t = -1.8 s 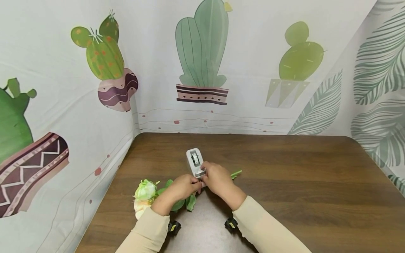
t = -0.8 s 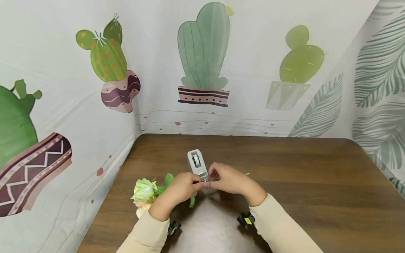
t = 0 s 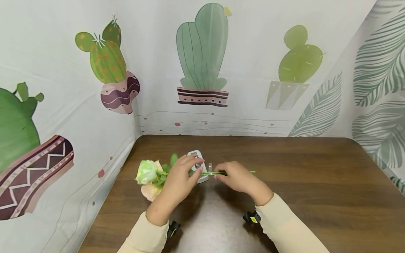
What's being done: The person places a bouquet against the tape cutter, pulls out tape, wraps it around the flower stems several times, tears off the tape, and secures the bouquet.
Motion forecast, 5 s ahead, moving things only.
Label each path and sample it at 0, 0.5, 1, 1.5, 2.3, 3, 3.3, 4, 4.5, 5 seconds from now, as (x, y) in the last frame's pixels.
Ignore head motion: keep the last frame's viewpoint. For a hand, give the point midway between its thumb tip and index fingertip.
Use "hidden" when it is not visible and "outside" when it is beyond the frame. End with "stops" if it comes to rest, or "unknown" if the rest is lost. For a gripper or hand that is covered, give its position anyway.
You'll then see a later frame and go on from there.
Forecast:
bouquet of peach and green roses: (170, 174) (179, 144) (187, 125) (197, 115) (191, 116) (189, 116) (186, 118) stops
left hand: (199, 165) (203, 166) (206, 152) (214, 143) (211, 144) (209, 144) (210, 143) (210, 143) (209, 143) (206, 141)
right hand: (210, 176) (210, 164) (210, 155) (215, 152) (213, 157) (211, 156) stops

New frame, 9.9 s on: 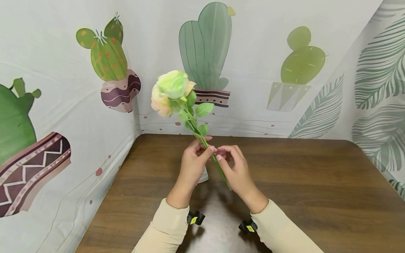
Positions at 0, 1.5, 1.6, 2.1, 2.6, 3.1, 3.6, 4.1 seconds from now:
bouquet of peach and green roses: (191, 118) (231, 139) (232, 139) (231, 144) (230, 148) (228, 152) (227, 156) (225, 159)
left hand: (209, 143) (231, 167) (231, 166) (229, 169) (228, 173) (226, 177) (224, 180) (222, 185)
right hand: (213, 153) (229, 140) (230, 140) (230, 144) (228, 148) (227, 151) (224, 156) (222, 160)

